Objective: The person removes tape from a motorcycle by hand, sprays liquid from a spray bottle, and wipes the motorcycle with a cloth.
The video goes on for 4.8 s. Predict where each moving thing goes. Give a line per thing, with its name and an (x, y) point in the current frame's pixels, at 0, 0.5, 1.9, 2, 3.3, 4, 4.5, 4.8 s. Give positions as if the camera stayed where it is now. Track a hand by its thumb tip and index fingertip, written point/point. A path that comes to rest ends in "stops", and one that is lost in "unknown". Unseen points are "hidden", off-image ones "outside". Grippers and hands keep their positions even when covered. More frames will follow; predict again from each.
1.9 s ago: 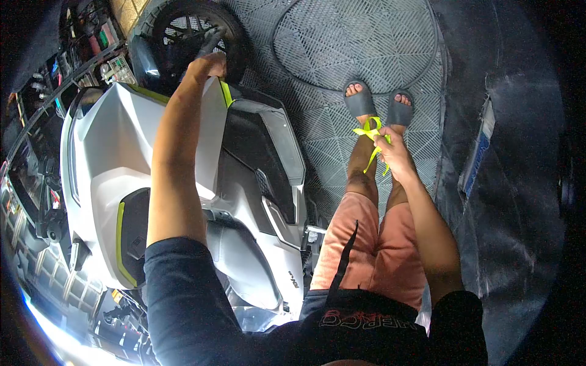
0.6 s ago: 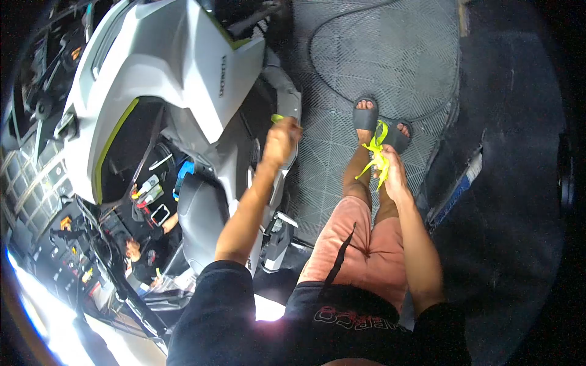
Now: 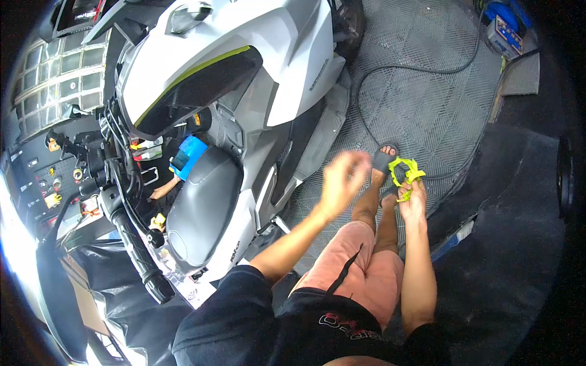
crumpled bunch of yellow tape: (407, 174) (393, 185) (395, 193) (396, 193) (401, 198) (442, 149) (444, 85) (448, 86)
long yellow tape strip: (188, 75) (185, 76) (183, 79) (181, 79) (191, 182) hidden hidden hidden
left hand: (364, 168)/(364, 156) (240, 57)/(248, 51) (241, 55)/(250, 48) (239, 53)/(246, 48) (215, 215)/(219, 217) (441, 183)/(446, 167) (382, 51)/(374, 52) (333, 57)/(330, 57)
right hand: (413, 175)/(412, 173) (401, 184)/(399, 181) (402, 192)/(401, 186) (402, 193)/(402, 188) (406, 195)/(405, 192) (450, 150)/(452, 146) (452, 86)/(451, 82) (456, 87)/(454, 82)

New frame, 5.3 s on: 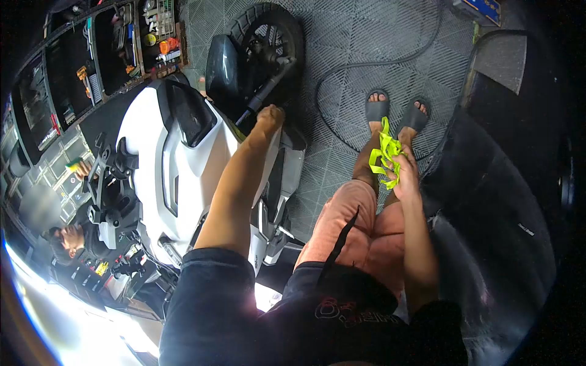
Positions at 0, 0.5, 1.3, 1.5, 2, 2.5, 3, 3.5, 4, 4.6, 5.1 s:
crumpled bunch of yellow tape: (386, 154) (401, 160) (414, 166) (431, 163) (423, 138) (463, 117) hidden (57, 25) (67, 71) (73, 104) (86, 141)
yellow tape strip: (238, 134) (248, 148) (252, 151) (253, 152) (255, 153) (191, 111) (98, 53) hidden hidden hidden hidden
left hand: (277, 121)/(276, 120) (256, 135)/(261, 135) (269, 151)/(271, 143) (274, 134)/(275, 133) (268, 136)/(272, 132) (269, 143)/(274, 136) (151, 23)/(159, 21) (50, 44)/(54, 40) (63, 73)/(64, 76) (77, 110)/(80, 103) (87, 145)/(89, 144)
right hand: (394, 157)/(395, 148) (407, 160)/(407, 149) (424, 164)/(426, 152) (436, 161)/(439, 150) (445, 138)/(448, 121) (483, 106)/(484, 96) unknown

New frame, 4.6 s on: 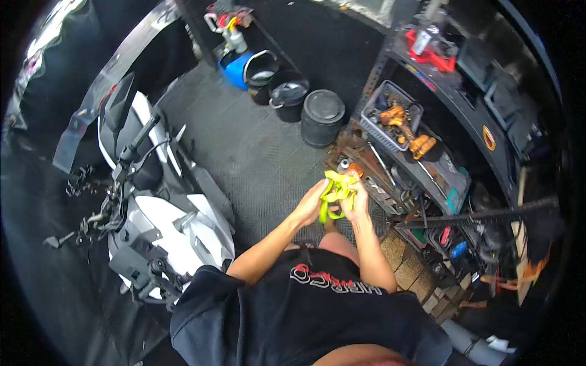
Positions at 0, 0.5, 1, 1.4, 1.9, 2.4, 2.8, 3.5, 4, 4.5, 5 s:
crumpled bunch of yellow tape: (339, 190) (293, 100) (202, 59) (182, 47) (176, 37) (195, 48) (217, 50) (222, 53) (228, 52) (211, 38) hidden
left hand: (326, 181)/(336, 178) (283, 108)/(281, 114) (211, 61)/(207, 65) (184, 46)/(176, 48) (176, 47)/(172, 52) (174, 66)/(179, 69) (192, 87)/(194, 88) (197, 84)/(198, 86) (194, 77)/(195, 79) (161, 22)/(158, 25) outside
right hand: (349, 184)/(344, 177) (303, 104)/(295, 99) (222, 54)/(212, 59) (189, 46)/(179, 55) (181, 41)/(179, 45) (201, 51)/(201, 52) (219, 52)/(225, 53) (227, 54)/(227, 54) (233, 56)/(234, 56) (207, 50)/(206, 50) (189, 27)/(190, 28)

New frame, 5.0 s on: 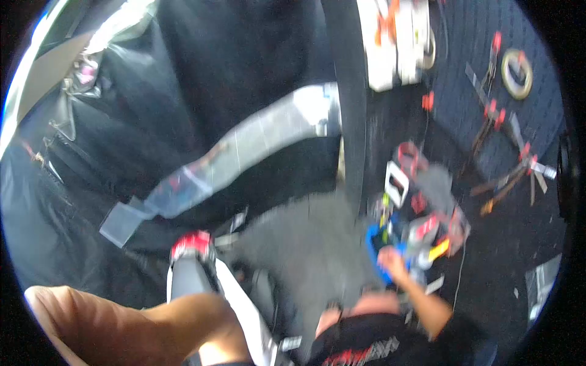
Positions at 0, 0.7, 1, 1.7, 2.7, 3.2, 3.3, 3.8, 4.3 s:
spray bottle with red trigger: (421, 231) (421, 231) (421, 231) (398, 236) (248, 326) (245, 341) (249, 340) (215, 326) (198, 336)
gray microfiber cloth: (420, 248) (420, 248) (420, 248) (414, 246) (248, 280) (257, 291) (253, 287) (220, 286) (209, 300)
wide yellow tape strip: hidden hidden hidden (399, 254) (271, 320) (274, 334) (276, 331) (245, 313) hidden
right hand: (381, 256)/(381, 255) (394, 289)/(394, 288) (430, 242)/(434, 237) (433, 222)/(429, 221) (223, 296)/(208, 301) (218, 283)/(210, 292) (213, 281)/(205, 290) (165, 290)/(153, 300) (129, 313)/(133, 311)

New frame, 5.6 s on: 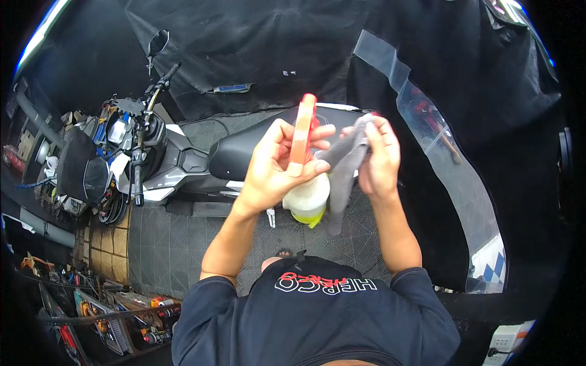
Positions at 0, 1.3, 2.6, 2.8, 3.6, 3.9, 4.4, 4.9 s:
spray bottle with red trigger: (306, 183) (257, 145) (246, 224) (258, 243) (311, 274) (318, 288) (310, 307) (261, 275)
gray microfiber cloth: (346, 169) (278, 161) (265, 221) (278, 241) (330, 270) (335, 283) (297, 307) (255, 235)
wide yellow tape strip: (309, 219) (254, 186) (267, 295) (278, 322) (347, 331) (345, 336) hidden hidden
left hand: (328, 165)/(309, 143) (239, 180)/(243, 170) (281, 333)/(281, 331) (320, 340)/(319, 340) (353, 334)/(353, 335) (354, 334)/(356, 335) (322, 300)/(295, 307) (264, 274)/(229, 258)
right hand: (369, 125)/(363, 122) (262, 121)/(265, 105) (235, 210)/(232, 197) (243, 230)/(244, 223) (303, 271)/(285, 253) (313, 285)/(296, 274) (311, 302)/(300, 297) (260, 279)/(244, 273)

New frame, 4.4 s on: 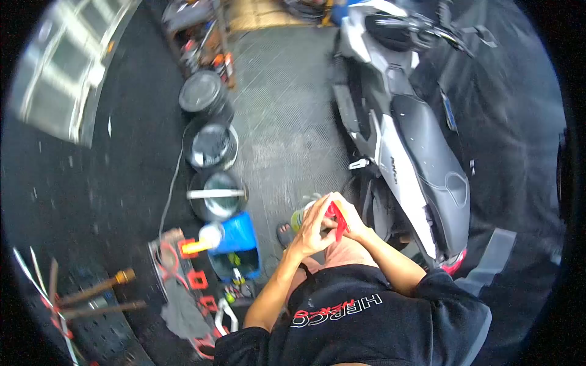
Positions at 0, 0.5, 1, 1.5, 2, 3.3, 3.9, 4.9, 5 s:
spray bottle with red trigger: (319, 216) (384, 149) (386, 78) (362, 49) (364, 53) (369, 84) (363, 59) (348, 58) (346, 59)
gray microfiber cloth: (311, 200) (417, 141) hidden hidden hidden hidden hidden hidden hidden
small blue tool: hidden hidden hidden hidden hidden (294, 58) (301, 11) (282, 95) (280, 102)
left hand: (333, 229)/(327, 197) (386, 153)/(386, 114) (286, 123)/(285, 135) (268, 94)/(263, 99) (263, 94)/(261, 97) (294, 51)/(291, 56) (303, 6)/(306, 9) (276, 100)/(272, 105) (273, 101)/(269, 105)
right hand: (322, 217)/(325, 203) (382, 148)/(383, 129) (380, 81)/(392, 79) (368, 51)/(379, 54) (363, 55)/(377, 58) (371, 87)/(382, 94) (368, 62)/(378, 66) (351, 58)/(361, 64) (350, 59)/(360, 64)

